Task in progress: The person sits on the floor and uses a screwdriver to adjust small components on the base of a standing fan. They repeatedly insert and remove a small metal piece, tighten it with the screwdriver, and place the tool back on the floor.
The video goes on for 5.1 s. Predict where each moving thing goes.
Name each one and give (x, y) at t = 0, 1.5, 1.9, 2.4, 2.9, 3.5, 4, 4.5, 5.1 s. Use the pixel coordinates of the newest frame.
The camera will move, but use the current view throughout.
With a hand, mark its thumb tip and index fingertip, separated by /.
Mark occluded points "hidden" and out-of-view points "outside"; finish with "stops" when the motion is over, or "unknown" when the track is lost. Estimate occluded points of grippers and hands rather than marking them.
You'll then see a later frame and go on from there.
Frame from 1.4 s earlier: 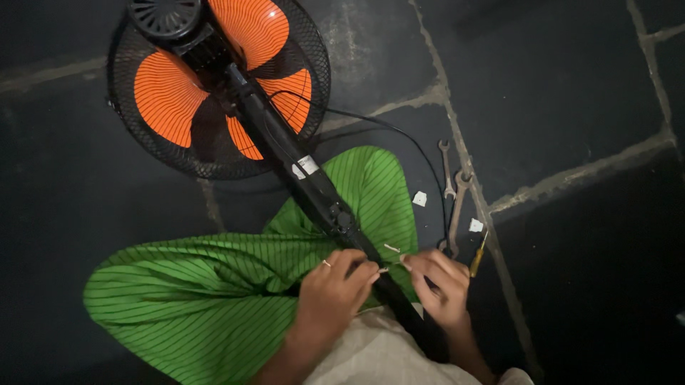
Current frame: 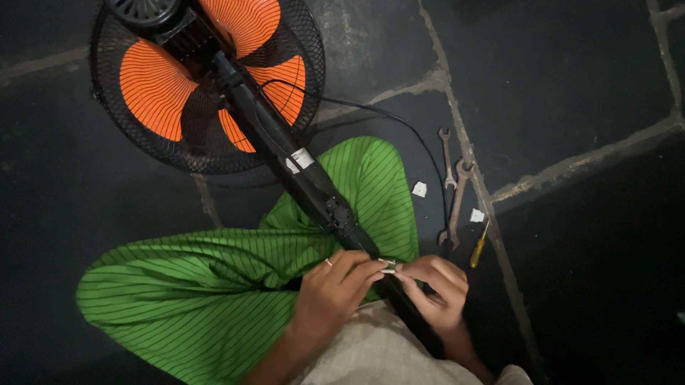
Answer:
thin wires with stripped metal ends: (390, 269) (388, 277) (385, 280) (377, 283) (362, 273) (370, 263) (367, 248) stops
left hand: (380, 276)/(379, 263) (380, 283)/(380, 274) (377, 286)/(378, 273) (370, 288)/(370, 282) (357, 277)/(357, 276) (362, 268)/(363, 262) (352, 252)/(358, 243) stops
right hand: (400, 275)/(404, 267) (394, 282)/(397, 278) (389, 285)/(392, 280) (384, 285)/(381, 279) (372, 275)/(369, 269) (380, 269)/(385, 248) (374, 252)/(376, 240) stops

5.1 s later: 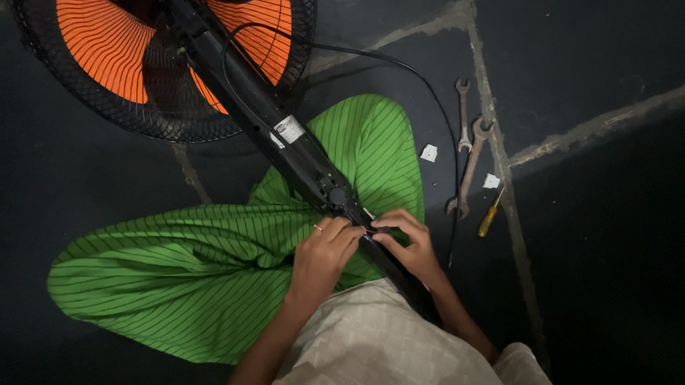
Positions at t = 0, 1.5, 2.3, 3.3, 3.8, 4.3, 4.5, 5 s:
right hand: (376, 238)/(377, 225) (373, 237)/(373, 228) (368, 238)/(370, 228) (372, 238)/(372, 230) (371, 240)/(372, 231) (374, 238)/(373, 230) (378, 237)/(377, 231) (378, 246)/(380, 242)

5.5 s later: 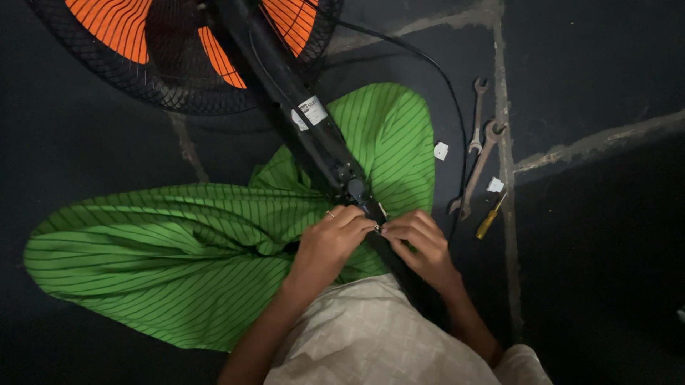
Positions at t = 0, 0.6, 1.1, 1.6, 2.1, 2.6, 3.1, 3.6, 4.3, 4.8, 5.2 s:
right hand: (385, 238)/(388, 234) (390, 230)/(392, 225) (389, 232)/(391, 225) (381, 235)/(383, 226) (379, 233)/(381, 224) (379, 233)/(378, 224) (390, 237)/(383, 227) (378, 239)/(387, 224) (375, 237)/(384, 216) (377, 232)/(378, 219) (382, 234)/(379, 227)

